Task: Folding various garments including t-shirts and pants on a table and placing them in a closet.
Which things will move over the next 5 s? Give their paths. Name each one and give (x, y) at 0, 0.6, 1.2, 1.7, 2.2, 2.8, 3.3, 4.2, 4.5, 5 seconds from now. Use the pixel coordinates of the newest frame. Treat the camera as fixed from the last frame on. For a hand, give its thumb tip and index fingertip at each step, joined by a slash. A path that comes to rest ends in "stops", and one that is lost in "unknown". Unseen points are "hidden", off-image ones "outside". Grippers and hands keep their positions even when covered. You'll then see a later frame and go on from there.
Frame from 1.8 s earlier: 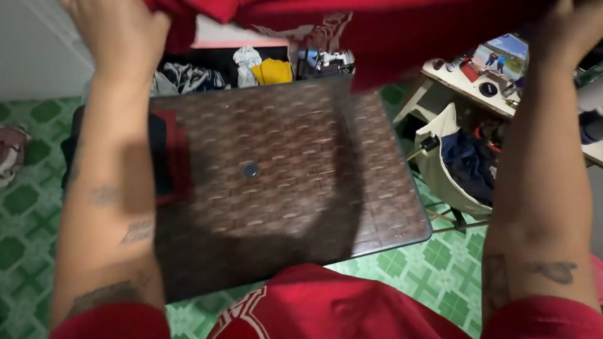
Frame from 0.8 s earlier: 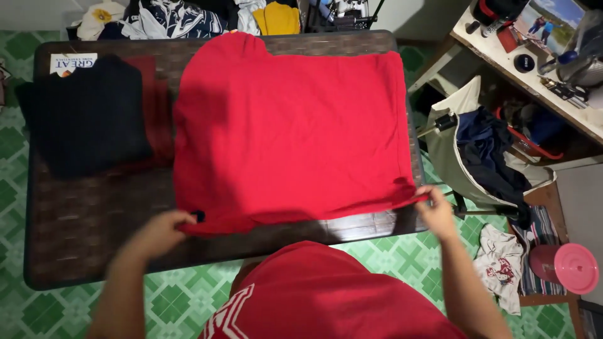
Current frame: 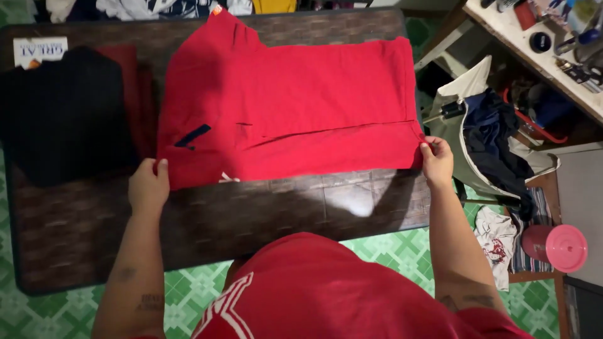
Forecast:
red Superdry t-shirt: (287, 111) (295, 159) (299, 167) (308, 166) (302, 167) (298, 177) (303, 185) (287, 180) (338, 170) (314, 178)
left hand: (160, 160)/(157, 166) (173, 204)/(164, 201) (282, 145)/(273, 116) (213, 83)/(202, 84) (207, 155)/(195, 148) (271, 186)/(261, 160) (281, 193)/(272, 165) (293, 190)/(284, 165) (267, 178)/(272, 170) (291, 175)/(286, 167)
right hand: (423, 143)/(427, 138) (423, 222)/(425, 217) (331, 146)/(337, 120) (406, 114)/(401, 96) (421, 173)/(423, 158) (368, 164)/(372, 145) (411, 176)/(425, 175) (353, 182)/(365, 178) (407, 156)/(419, 152) (305, 227)/(304, 197)

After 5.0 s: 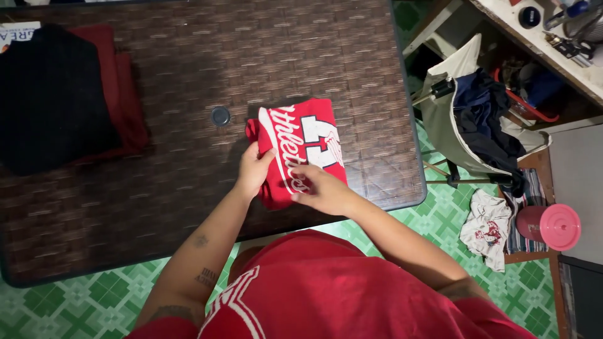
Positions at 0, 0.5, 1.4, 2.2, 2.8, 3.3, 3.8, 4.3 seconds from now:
red Superdry t-shirt: (300, 151) (297, 139) (301, 146) (297, 157) (207, 154) (67, 118) (102, 133) (183, 157)
stack of folded black and maroon clothes: (66, 97) (66, 97) (66, 97) (66, 97) (66, 97) (66, 97) (103, 188) (174, 212)
left hand: (277, 149)/(272, 142) (267, 149)/(264, 123) (279, 129)/(263, 122) (262, 179)/(245, 163) (162, 168)/(151, 132) (43, 126)/(7, 103) (76, 130)/(39, 128) (135, 145)/(146, 152)
right hand: (290, 197)/(290, 169) (327, 175)/(328, 168) (328, 127)/(341, 119) (344, 174)/(348, 152) (249, 151)/(247, 125) (114, 119)/(114, 94) (102, 129)/(158, 112) (211, 156)/(226, 161)

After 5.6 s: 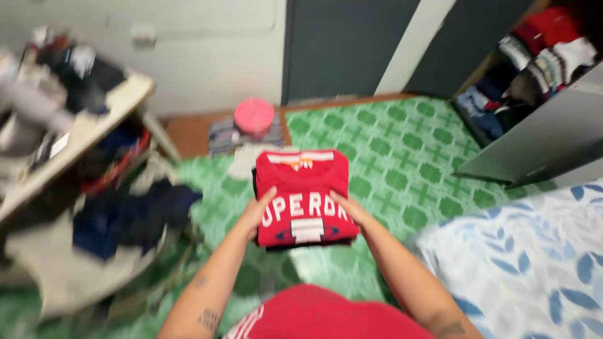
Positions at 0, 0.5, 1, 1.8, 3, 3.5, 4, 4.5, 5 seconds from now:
red Superdry t-shirt: (303, 199) (361, 136) (407, 116) (446, 107) (540, 74) (519, 72) (502, 70) (522, 57) (587, 23)
stack of folded black and maroon clothes: (305, 246) (352, 178) (395, 148) (434, 130) (517, 88) hidden hidden hidden (572, 44)
left hand: (277, 186)/(274, 194) (338, 119)/(331, 132) (392, 93)/(381, 107) (438, 83)/(424, 98) (540, 36)/(524, 42) (549, 33)/(537, 33) (537, 34)/(518, 33) (512, 51)/(502, 42) (499, 52)/(489, 42)
right hand: (324, 192)/(330, 199) (384, 139)/(386, 147) (432, 117)/(432, 129) (470, 107)/(466, 120) (575, 63)/(555, 79) (544, 67)/(549, 71) (513, 63)/(513, 71) (518, 50)/(528, 45) (499, 55)/(509, 46)

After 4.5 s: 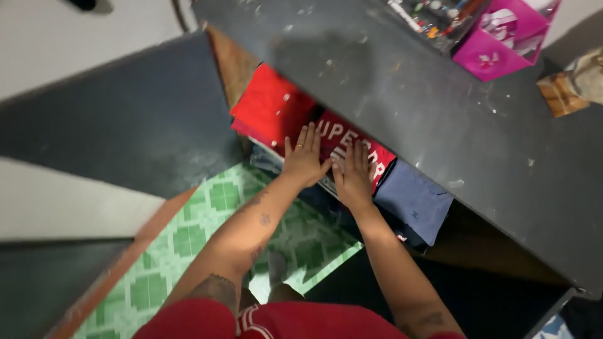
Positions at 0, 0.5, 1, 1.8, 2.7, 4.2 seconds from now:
red Superdry t-shirt: (351, 151) (419, 102) (419, 102) hidden hidden hidden
left hand: (332, 155)/(319, 130) (318, 147)/(303, 126) (271, 137)/(254, 118) outside outside unknown
right hand: (338, 161)/(351, 142) (321, 149)/(332, 128) (276, 138)/(284, 119) outside outside outside

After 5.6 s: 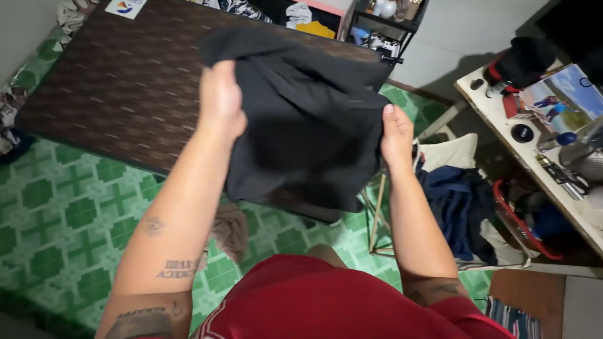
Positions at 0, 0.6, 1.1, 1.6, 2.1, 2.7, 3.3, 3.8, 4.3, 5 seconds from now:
black collared shirt: (306, 127) (193, 92) (218, 82) (234, 78) (228, 76) (183, 9) (204, 4) (220, 0) (239, 30) (240, 61)
left hand: (229, 57)/(244, 51) (85, 41)/(96, 45) (195, 144)/(193, 114) (146, 63)/(146, 57) (147, 68)/(154, 51) outside unknown
right hand: (389, 108)/(378, 113) (276, 35)/(275, 34) (310, 129)/(329, 123) (305, 159)/(323, 165) (295, 160)/(300, 183) (325, 86)/(325, 85) unknown

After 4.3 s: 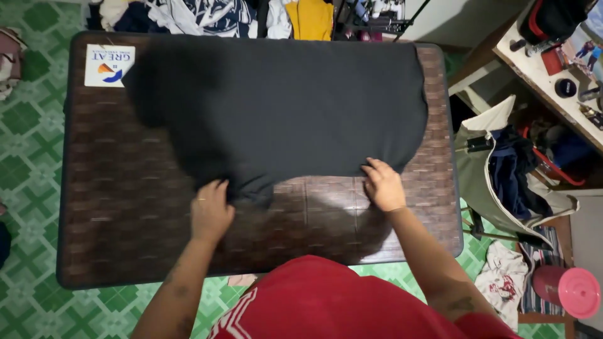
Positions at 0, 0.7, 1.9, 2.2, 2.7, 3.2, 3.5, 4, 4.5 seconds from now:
black collared shirt: (283, 111) (299, 155) (298, 148) (300, 145) (297, 161) (301, 172) (301, 171) (299, 176) (294, 177)
left hand: (229, 209)/(227, 187) (189, 279)/(201, 271) (200, 209)/(179, 202) (204, 202)/(194, 200) (181, 214)/(174, 209) (235, 186)/(234, 170) (286, 200)/(286, 171) (261, 198)/(253, 170) (218, 89)/(202, 88)
right hand: (365, 178)/(362, 168) (403, 246)/(396, 230) (405, 207)/(419, 201) (413, 203)/(419, 201) (424, 221)/(424, 210) (358, 211)/(360, 188) (334, 220)/(344, 191) (420, 201)/(441, 184) (399, 122)/(401, 100)

